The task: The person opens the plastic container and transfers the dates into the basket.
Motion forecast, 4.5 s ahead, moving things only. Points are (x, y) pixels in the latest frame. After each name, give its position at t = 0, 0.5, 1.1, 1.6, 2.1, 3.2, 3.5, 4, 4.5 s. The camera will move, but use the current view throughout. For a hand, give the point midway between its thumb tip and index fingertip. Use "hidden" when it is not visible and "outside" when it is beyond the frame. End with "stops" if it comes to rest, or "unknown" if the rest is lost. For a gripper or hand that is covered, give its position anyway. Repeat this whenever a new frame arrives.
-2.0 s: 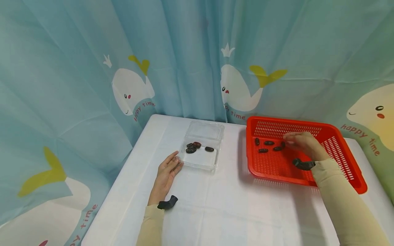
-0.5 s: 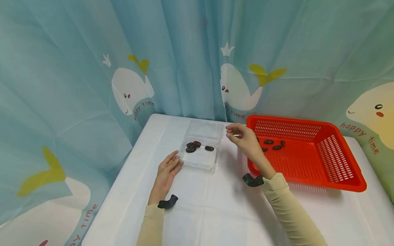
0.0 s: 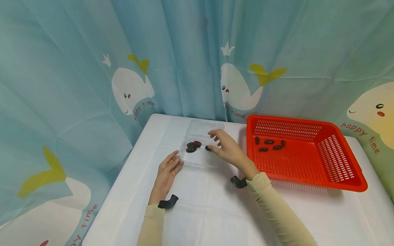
reddish-brown date: (197, 143) (197, 143) (197, 143) (197, 144) (198, 145) (202, 142) (206, 140) (221, 134) (245, 132)
right hand: (208, 141) (198, 145) (196, 147) (197, 148) (196, 148) (199, 145) (205, 140) (223, 134) (246, 132)

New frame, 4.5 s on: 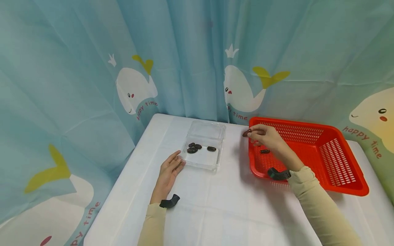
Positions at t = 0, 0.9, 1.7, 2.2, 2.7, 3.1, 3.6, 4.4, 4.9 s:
reddish-brown date: (247, 133) (279, 142) (295, 147) (293, 146) (291, 145) stops
right hand: (248, 133) (281, 141) (296, 148) unknown

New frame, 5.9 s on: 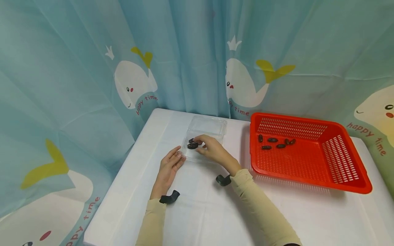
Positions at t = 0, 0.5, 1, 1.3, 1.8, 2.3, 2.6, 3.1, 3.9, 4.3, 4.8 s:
large dark date: (193, 146) (193, 146) (192, 147) (192, 148) (192, 149) (192, 148) (193, 144) (205, 135) (239, 134) (257, 136) (269, 142)
right hand: (194, 145) (193, 146) (193, 149) (193, 149) (193, 151) (194, 148) (195, 145) (207, 137) (243, 136) (260, 139) (272, 143)

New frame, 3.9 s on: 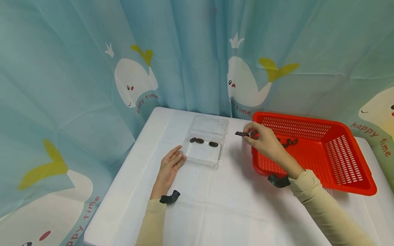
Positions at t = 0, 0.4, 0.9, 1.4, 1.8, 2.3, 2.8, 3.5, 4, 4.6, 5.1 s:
large dark date: (241, 134) (259, 136) (271, 142) (278, 149) (282, 153) stops
right hand: (245, 136) (262, 139) (274, 143) (280, 146) (285, 150) (288, 152) (288, 153) (286, 153) (280, 145) (259, 139) (236, 140)

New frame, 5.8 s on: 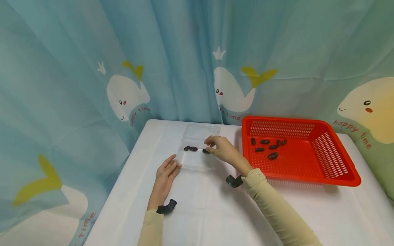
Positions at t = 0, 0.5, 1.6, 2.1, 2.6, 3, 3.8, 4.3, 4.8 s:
dark oblong date: (206, 151) (206, 151) hidden hidden (203, 150) (204, 146) (217, 143) (228, 141) (248, 139)
right hand: (206, 147) (202, 149) (205, 153) (203, 154) (202, 151) (204, 148) (217, 143) (229, 140) (247, 138)

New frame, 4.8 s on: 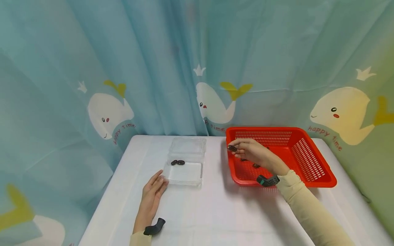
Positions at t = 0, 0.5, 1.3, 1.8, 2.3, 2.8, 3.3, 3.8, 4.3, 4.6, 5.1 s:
dark oblong date: (233, 148) (250, 153) (263, 156) (270, 159) stops
right hand: (232, 147) (250, 151) (265, 155) (275, 157) (274, 159) (274, 160) (271, 156) (256, 154) (230, 152) (214, 154) (193, 162)

